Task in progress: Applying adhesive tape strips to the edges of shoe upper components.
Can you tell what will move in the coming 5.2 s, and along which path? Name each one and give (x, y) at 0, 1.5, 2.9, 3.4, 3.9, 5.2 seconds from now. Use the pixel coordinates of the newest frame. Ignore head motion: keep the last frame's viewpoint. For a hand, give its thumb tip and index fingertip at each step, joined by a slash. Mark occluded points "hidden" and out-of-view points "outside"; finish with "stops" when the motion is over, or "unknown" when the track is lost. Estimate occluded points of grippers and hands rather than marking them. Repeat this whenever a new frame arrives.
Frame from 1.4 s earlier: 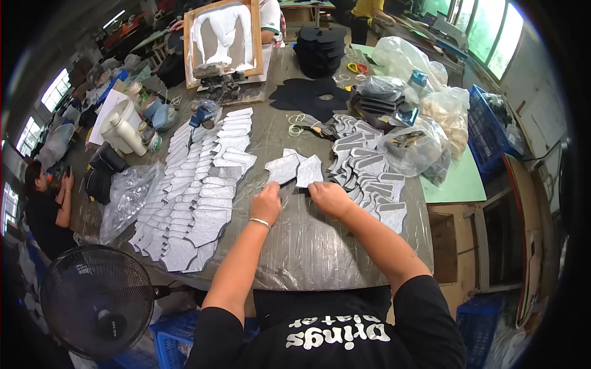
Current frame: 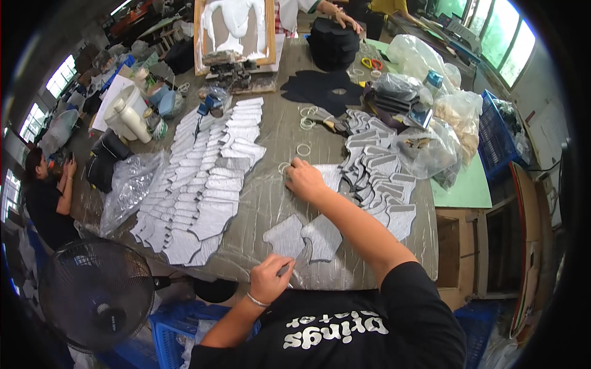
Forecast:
grey fabric shoe upper piece: (322, 237) (322, 237) (322, 237) (322, 237) (322, 237) (331, 262)
grey adhesive tape strip: hidden (329, 268) (335, 274) (358, 265) (355, 263) (331, 248)
left hand: (291, 264)/(290, 261) (319, 275)/(329, 261) (326, 266)/(331, 257) (332, 269)/(333, 266) (332, 269)/(331, 267) (322, 278)/(319, 263)
right hand: (288, 181)/(291, 176) (337, 259)/(331, 263) (338, 264)/(334, 267) (443, 253)/(442, 253) (374, 263)/(374, 260) (350, 243)/(350, 249)

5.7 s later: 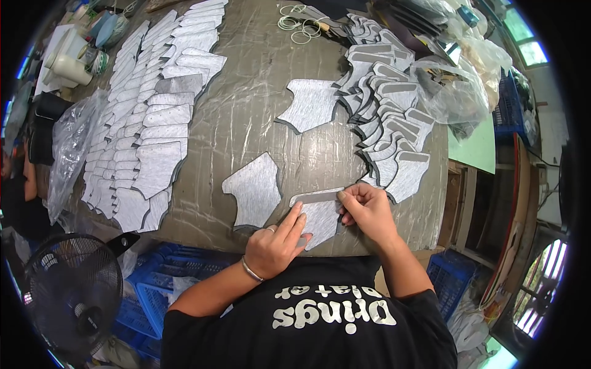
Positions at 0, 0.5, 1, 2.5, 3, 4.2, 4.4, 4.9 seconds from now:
grey fabric shoe upper piece: (318, 217) (317, 216) (315, 219) (393, 189) stops
grey fabric shoe upper piece: (254, 190) (254, 190) (254, 190) (254, 190) (254, 190) (253, 185) (265, 190) (298, 217)
grey adhesive tape strip: (317, 197) (313, 197) (314, 195) (402, 173) stops
grey adhesive tape strip: hidden hidden hidden (312, 227) (314, 235) (316, 204) (316, 198) (301, 208)
left hand: (306, 237)/(300, 219) (302, 235)/(297, 218) (299, 234)/(298, 218) (303, 228)/(307, 218) (306, 229)/(314, 218) (281, 218)/(271, 198) (275, 231)/(269, 209) (287, 241)/(286, 223)
right hand: (342, 195)/(341, 201) (338, 196)/(340, 200) (332, 197)/(344, 189) (319, 226)/(312, 225) (319, 225)/(315, 223) (344, 209)/(345, 211) (341, 200)/(342, 206) (327, 208)/(327, 211)

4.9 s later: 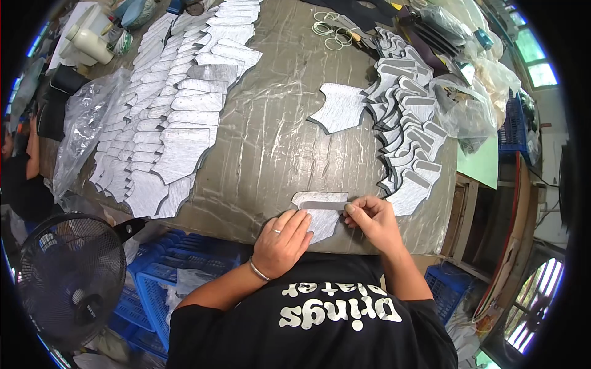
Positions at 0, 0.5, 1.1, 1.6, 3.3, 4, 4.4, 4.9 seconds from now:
grey fabric shoe upper piece: (320, 214) (321, 214) (320, 215) (320, 213) (417, 169) stops
grey fabric shoe upper piece: (339, 107) (339, 107) (339, 107) (339, 107) (291, 172) (285, 174) stops
left hand: (307, 237)/(309, 218) (307, 237)/(310, 219) (307, 237)/(308, 220) (299, 236)/(307, 216) (295, 203)/(289, 175) (338, 55)/(334, 28) (343, 62)/(339, 33) (344, 61)/(337, 32)
right hand: (349, 207)/(347, 210) (344, 204)/(343, 209) (343, 203)/(342, 209) (341, 199)/(350, 206) (374, 55)/(372, 32) (346, 53)/(344, 46) (353, 56)/(349, 49) (354, 60)/(356, 56)

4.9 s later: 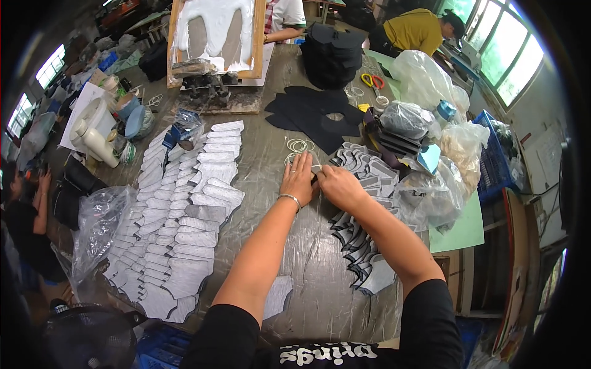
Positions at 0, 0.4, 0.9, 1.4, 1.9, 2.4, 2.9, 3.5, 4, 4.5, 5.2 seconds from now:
grey fabric shoe upper piece: (277, 294) (277, 294) (277, 294) (277, 294) (277, 294) (277, 294) (277, 294) (303, 295) (324, 298) stops
bunch of yellow-backed tape strips: hidden (361, 177) (320, 279) (329, 290) (321, 299) (325, 299) (304, 319) (281, 339) (289, 337) (294, 333) (295, 330)
left hand: (316, 183)/(308, 155) (314, 179)/(304, 144) (307, 257)/(324, 238) (316, 280)/(330, 257) (306, 274)/(326, 279) (325, 305)/(291, 272) (323, 327)/(322, 337) (288, 338)/(302, 329) (309, 328)/(315, 323) (311, 328)/(315, 321) (311, 322)/(313, 315)
right hand: (322, 186)/(325, 181) (374, 189)/(367, 184) (334, 288)/(332, 277) (347, 296)/(338, 295) (324, 305)/(320, 302) (340, 306)/(334, 297) (312, 335)/(306, 320) (311, 333)/(306, 310) (321, 329)/(316, 326) (326, 324)/(319, 324) (324, 320)/(317, 318)

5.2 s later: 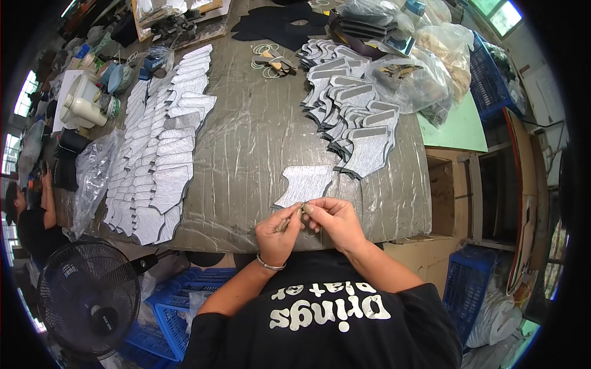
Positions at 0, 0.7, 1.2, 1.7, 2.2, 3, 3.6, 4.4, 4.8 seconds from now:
grey fabric shoe upper piece: (306, 184) (306, 184) (306, 184) (306, 184) (306, 184) (306, 184) (306, 184) (308, 204) (309, 205)
grey adhesive tape strip: (297, 212) (299, 212) (302, 212) (316, 215) (332, 200) (320, 199) (325, 206) (307, 190) (302, 185)
bunch of yellow-backed tape strips: (281, 226) (280, 230) (274, 214) (278, 211) (282, 209) (272, 207) (279, 212) hidden hidden
yellow backing paper: hidden hidden hidden (324, 211) (433, 190) (438, 187) hidden hidden hidden
left hand: (297, 215)/(298, 207) (296, 216)/(299, 208) (280, 201)/(285, 191) (304, 220)/(310, 212) (304, 208)/(302, 207) (293, 207)/(291, 207) (299, 211)/(298, 212) (289, 233)/(295, 210) (297, 234)/(296, 214)
right hand: (308, 208)/(302, 209) (306, 207)/(303, 208) (313, 205)/(309, 206) (331, 208)/(325, 210) (451, 192)/(463, 183) (443, 196)/(443, 191) (342, 208)/(344, 204) (334, 192)/(334, 198) (329, 189)/(330, 196)

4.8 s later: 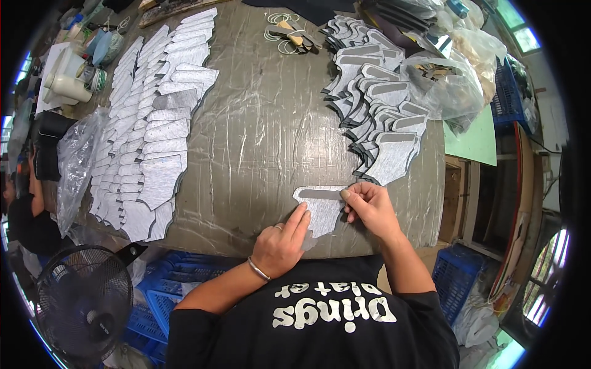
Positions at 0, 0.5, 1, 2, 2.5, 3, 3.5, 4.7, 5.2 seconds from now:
grey fabric shoe upper piece: (320, 208) (320, 209) (319, 210) (384, 185) (375, 143) (377, 154) (377, 154) hidden hidden
grey adhesive tape strip: (320, 195) (322, 192) (323, 190) (391, 154) (391, 154) (391, 154) (391, 154) hidden hidden
bunch of yellow-backed tape strips: hidden hidden hidden (289, 238) (280, 207) (261, 194) (241, 180) hidden hidden
left hand: (303, 237)/(305, 216) (299, 240)/(305, 215) (296, 242)/(302, 216) (302, 229)/(302, 226) (300, 206)/(297, 209) (305, 211)/(307, 203) (154, 196)/(136, 187) (164, 173)/(143, 158) (166, 165)/(147, 153)
right hand: (344, 193)/(344, 199) (343, 193)/(343, 198) (340, 193)/(343, 198) (393, 176)/(401, 148) (361, 153)/(401, 118) (291, 225)/(282, 205) (250, 194)/(244, 175) (190, 25)/(205, 12) (194, 31)/(201, 22)

